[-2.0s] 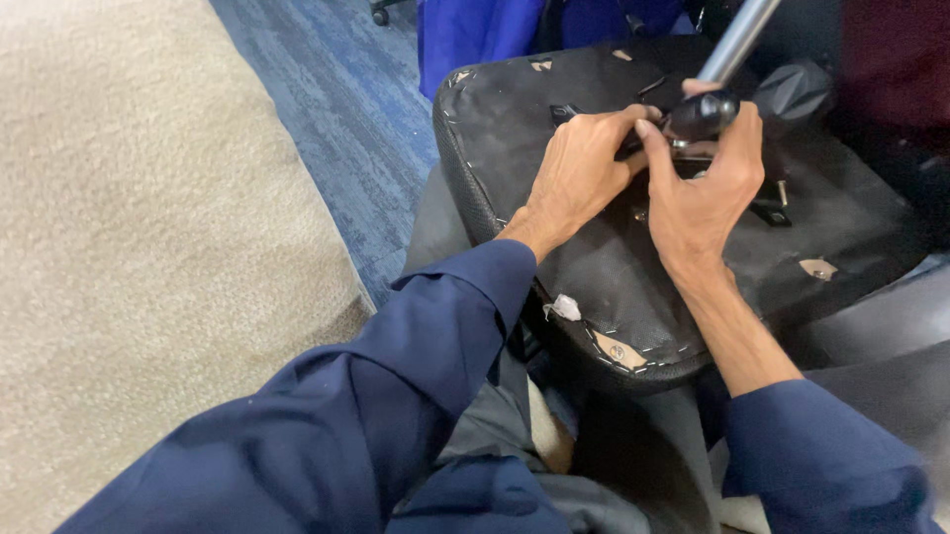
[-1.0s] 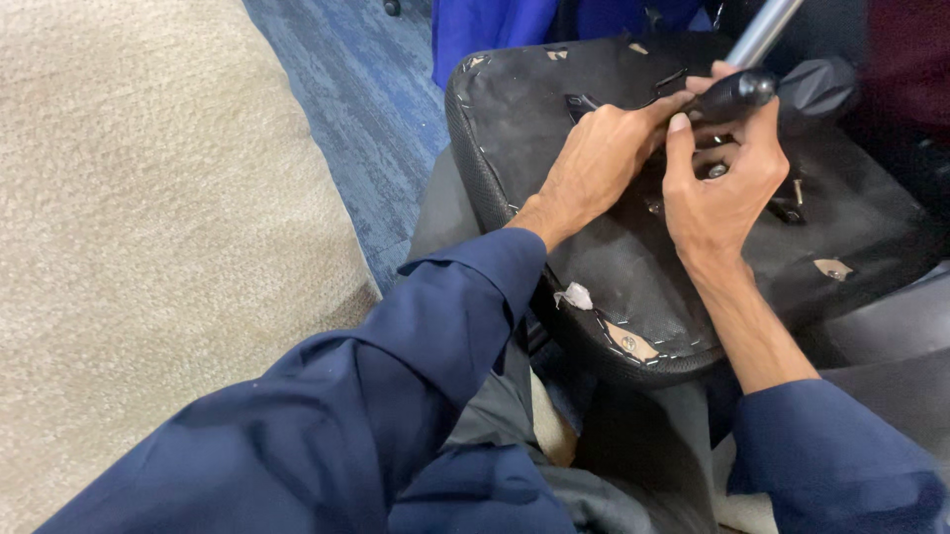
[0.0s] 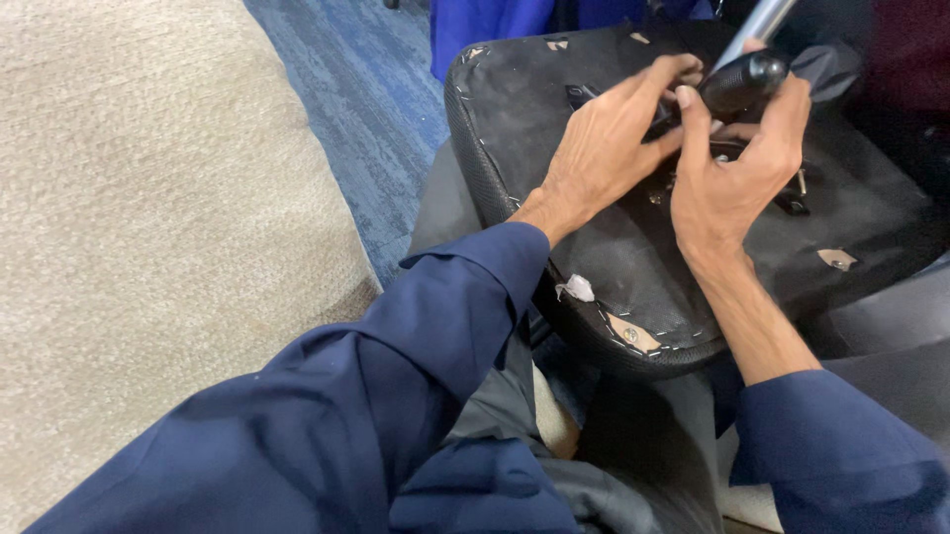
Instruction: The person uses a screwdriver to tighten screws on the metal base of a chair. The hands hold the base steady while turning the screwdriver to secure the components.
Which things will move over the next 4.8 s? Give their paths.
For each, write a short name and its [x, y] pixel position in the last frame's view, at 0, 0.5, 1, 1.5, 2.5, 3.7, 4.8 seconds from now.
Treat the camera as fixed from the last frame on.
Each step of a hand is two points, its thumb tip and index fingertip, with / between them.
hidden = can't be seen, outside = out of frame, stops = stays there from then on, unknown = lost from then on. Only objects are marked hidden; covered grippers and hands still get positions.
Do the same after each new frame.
black-handled screwdriver: [724, 90] [728, 81] [729, 76] [731, 75] [744, 75] [747, 92] [738, 99]
left hand: [688, 123]/[693, 65] [689, 123]/[696, 57] [680, 124]/[698, 57] [685, 125]/[700, 57] [694, 120]/[702, 75] [688, 125]/[686, 78] [682, 129]/[686, 88]
right hand: [686, 95]/[745, 69] [695, 96]/[755, 58] [696, 97]/[759, 56] [705, 100]/[766, 60] [713, 94]/[767, 56] [704, 96]/[758, 68] [701, 100]/[756, 67]

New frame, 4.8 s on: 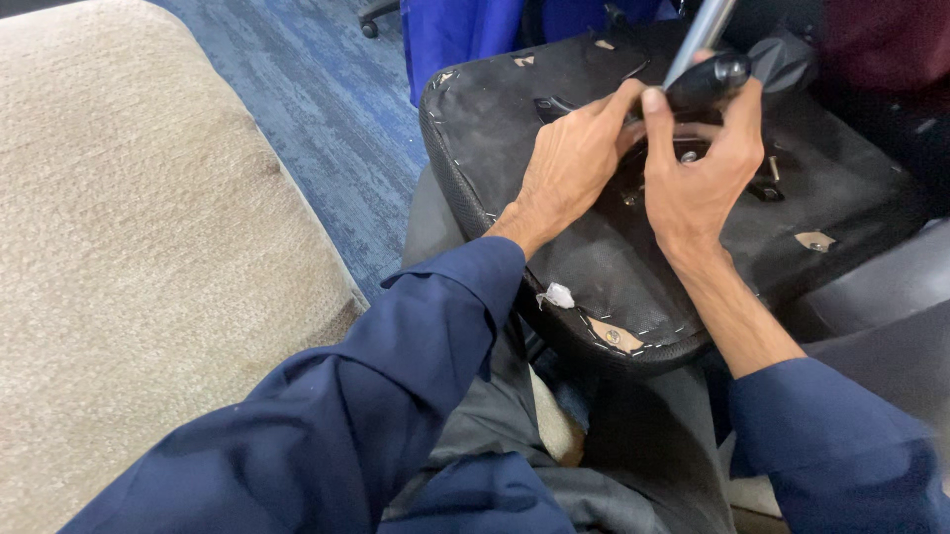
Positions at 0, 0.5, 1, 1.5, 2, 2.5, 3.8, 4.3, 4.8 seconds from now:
black-handled screwdriver: [689, 90] [688, 88] [684, 84] [657, 60] [662, 62] [660, 59] [665, 70] [671, 82] [671, 55]
left hand: [643, 124]/[641, 85] [644, 125]/[645, 79] [637, 123]/[641, 83] [632, 111]/[631, 58] [637, 112]/[636, 48] [637, 113]/[636, 63] [638, 108]/[639, 72] [639, 112]/[632, 77] [640, 103]/[638, 57]
right hand: [651, 95]/[699, 59] [653, 93]/[697, 66] [640, 82]/[683, 54] [630, 81]/[680, 49] [638, 86]/[681, 46] [632, 86]/[683, 38] [633, 84]/[682, 49] [623, 85]/[663, 66] [643, 81]/[690, 35]

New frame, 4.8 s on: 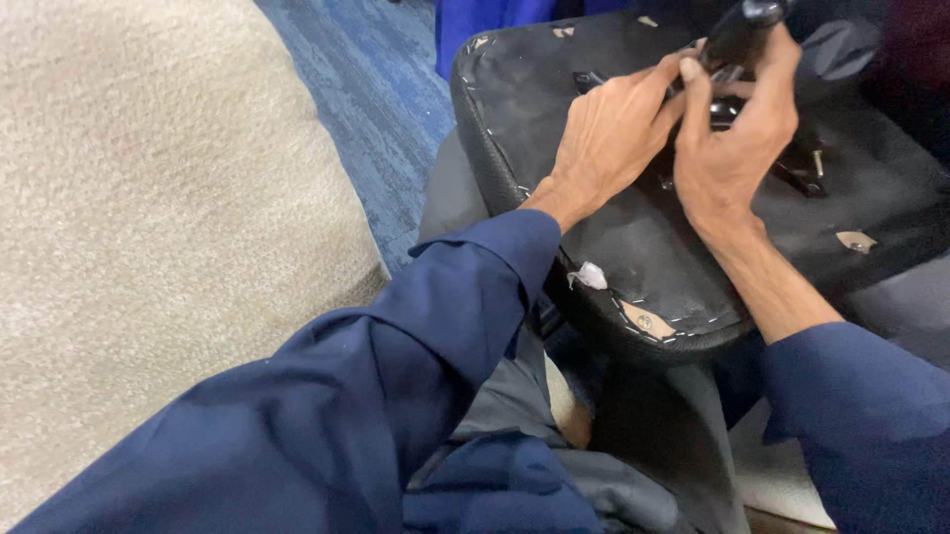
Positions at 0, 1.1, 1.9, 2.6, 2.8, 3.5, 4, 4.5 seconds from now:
black-handled screwdriver: [727, 44] [723, 47] [723, 55] [730, 66] [735, 57] [705, 125] [696, 136] [702, 163]
left hand: [687, 94]/[689, 45] [684, 92]/[683, 52] [688, 97]/[692, 44] [691, 98]/[693, 57] [685, 95]/[692, 55] [651, 109]/[674, 132] [672, 111]/[663, 142] [696, 132]/[681, 153]
right hand: [696, 70]/[754, 23] [696, 82]/[737, 40] [689, 81]/[734, 39] [684, 70]/[723, 56] [684, 68]/[727, 59] [645, 94]/[687, 84] [667, 126]/[701, 85] [667, 154]/[717, 124]

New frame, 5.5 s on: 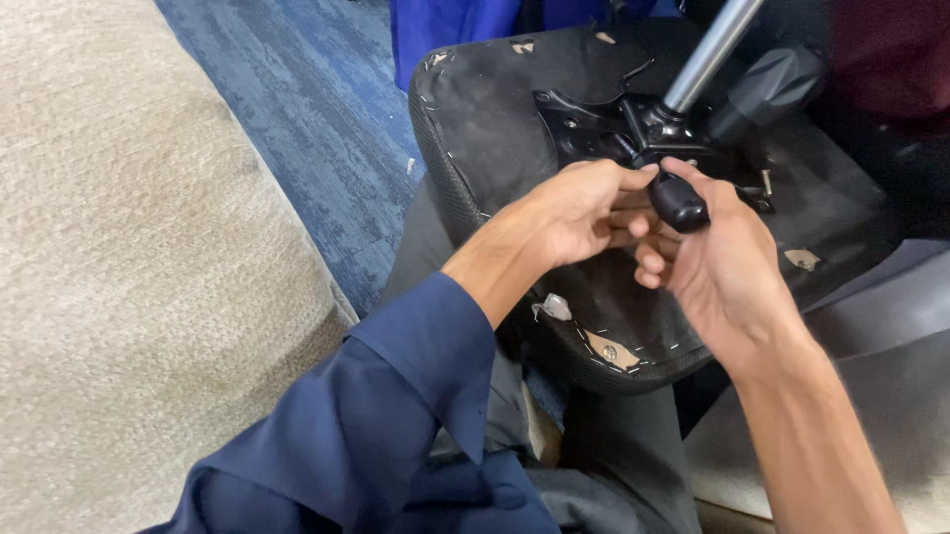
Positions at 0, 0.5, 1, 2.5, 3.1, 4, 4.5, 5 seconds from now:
black-handled screwdriver: [669, 196] [652, 199] [658, 189] [707, 160] [710, 162] [712, 140] [710, 152] [717, 151]
left hand: [656, 162]/[665, 191] [647, 151]/[652, 187] [655, 145]/[655, 180] [644, 181]/[594, 91] [662, 170]/[607, 101] [659, 140]/[678, 107] [673, 152]/[676, 123] [681, 150]/[702, 114]
right hand: [696, 175]/[650, 160] [680, 176]/[646, 163] [661, 159]/[631, 169] [660, 125]/[698, 138] [663, 126]/[696, 143] [659, 144]/[718, 103] [665, 142]/[718, 137] [672, 155]/[730, 137]

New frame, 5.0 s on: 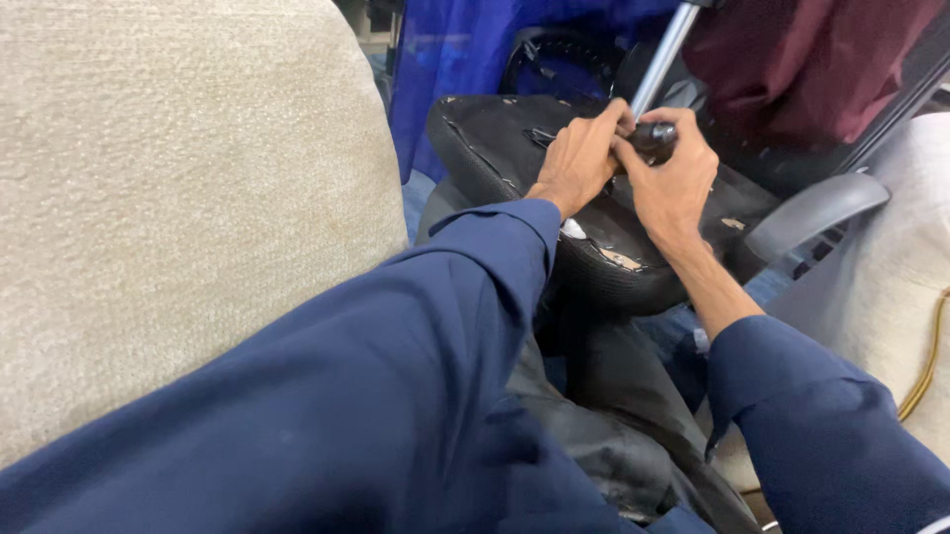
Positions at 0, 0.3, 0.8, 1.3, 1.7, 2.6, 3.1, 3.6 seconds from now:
black-handled screwdriver: [644, 139] [644, 136] [639, 145] [641, 155] [643, 150] [650, 159] [650, 161] [640, 173]
left hand: [620, 149]/[629, 124] [617, 149]/[633, 127] [607, 146]/[616, 130] [608, 143]/[612, 151] [626, 133]/[637, 141] [632, 147]/[642, 149] [640, 144]/[635, 157] [620, 153]/[629, 168]
right hand: [616, 139]/[650, 120] [618, 138]/[649, 110] [611, 142]/[638, 130] [629, 141]/[650, 142] [630, 155]/[656, 136] [635, 156]/[673, 161] [637, 163]/[660, 148] [620, 166]/[641, 153]

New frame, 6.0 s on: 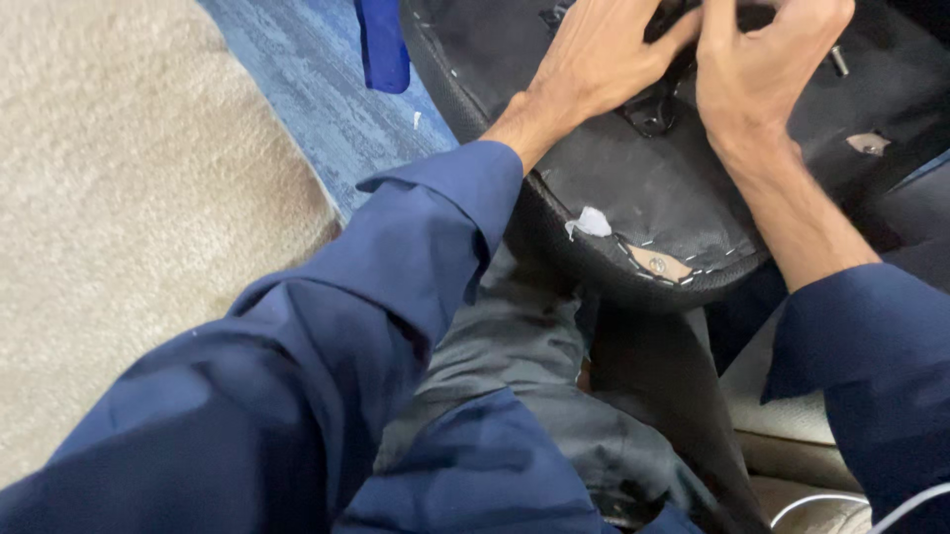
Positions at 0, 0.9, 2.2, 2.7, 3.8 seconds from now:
left hand: [692, 19]/outside outside [688, 18]/outside [676, 85]/outside [687, 26]/outside

